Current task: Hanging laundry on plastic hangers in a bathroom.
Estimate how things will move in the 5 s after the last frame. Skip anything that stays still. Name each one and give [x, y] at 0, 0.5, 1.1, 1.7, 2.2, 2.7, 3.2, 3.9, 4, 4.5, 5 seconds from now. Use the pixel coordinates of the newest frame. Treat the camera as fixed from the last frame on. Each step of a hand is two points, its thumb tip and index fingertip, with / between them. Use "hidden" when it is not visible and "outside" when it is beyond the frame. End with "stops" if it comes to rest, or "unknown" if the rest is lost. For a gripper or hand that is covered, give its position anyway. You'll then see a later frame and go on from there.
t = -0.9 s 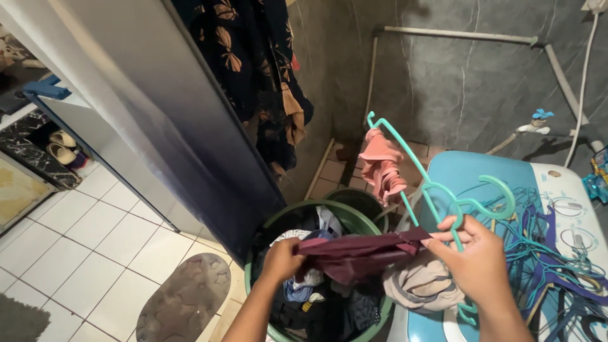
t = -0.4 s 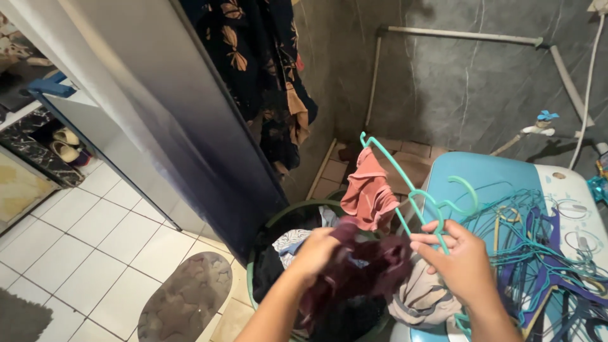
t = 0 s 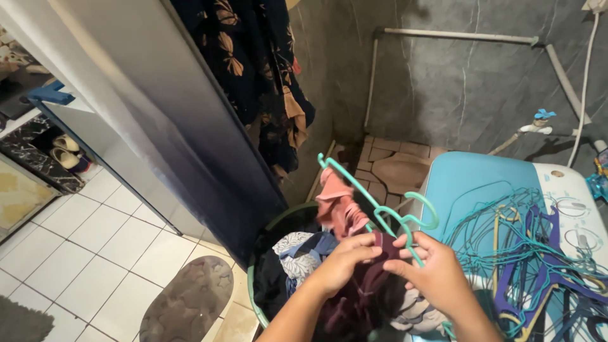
mint green plastic hanger: [391, 220] [402, 215] [410, 214] [382, 229] [365, 245] [375, 244] [381, 245] [372, 254] [371, 251] [365, 254] [375, 234]
maroon underwear: [363, 283] [368, 273] [322, 294] [354, 280] [363, 234] [357, 227] [376, 282] [357, 288] [357, 274] [368, 246] [357, 290]
pink underwear: [339, 206] [344, 209] [357, 213] [320, 229] [302, 233] [300, 237] [300, 263] [298, 303] [300, 297] [302, 286] [305, 264]
beige underwear: [418, 312] [415, 304] [437, 301] [421, 306] [405, 309] [411, 306] [425, 312] [426, 307] [423, 306] [419, 307] [420, 295]
left hand: [377, 253]/[392, 246] [347, 290]/[347, 275] [330, 267]/[330, 277] [360, 288]/[354, 255] [383, 258]/[381, 255] [387, 249]/[365, 254] [382, 283]/[373, 259] [358, 250]/[360, 255] [368, 225]/[368, 234] [390, 173]/[402, 162] [318, 172]/[314, 168]
right hand: [389, 262]/[396, 245] [403, 255]/[410, 242] [428, 235]/[420, 226] [401, 247]/[390, 246] [384, 261]/[381, 262] [394, 257]/[378, 250] [398, 259]/[384, 260] [389, 264]/[378, 264] [387, 262]/[373, 262] [382, 262]/[369, 265] [393, 244]/[380, 247]

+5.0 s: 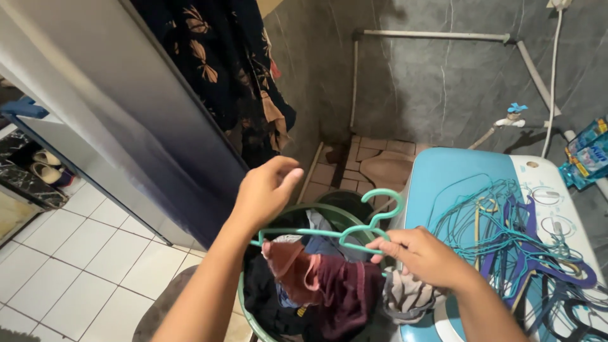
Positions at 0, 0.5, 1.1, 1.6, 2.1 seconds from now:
mint green plastic hanger: [363, 236] [361, 224] [369, 227] [383, 219] [371, 210]
maroon underwear: [347, 293] [360, 263] [372, 278] [389, 279] [374, 267]
pink underwear: [295, 270] [290, 240] [315, 249] [319, 259] [290, 238]
beige underwear: [409, 294] [405, 287] [419, 300] [439, 286] [419, 274]
left hand: [304, 177]/[300, 174] [346, 262]/[348, 248] [319, 246]/[315, 243] [279, 227]/[282, 227] [349, 250]/[349, 235]
right hand: [380, 245]/[368, 249] [377, 236]/[371, 244] [387, 237]/[379, 238] [398, 227]/[395, 232] [387, 220]/[379, 222]

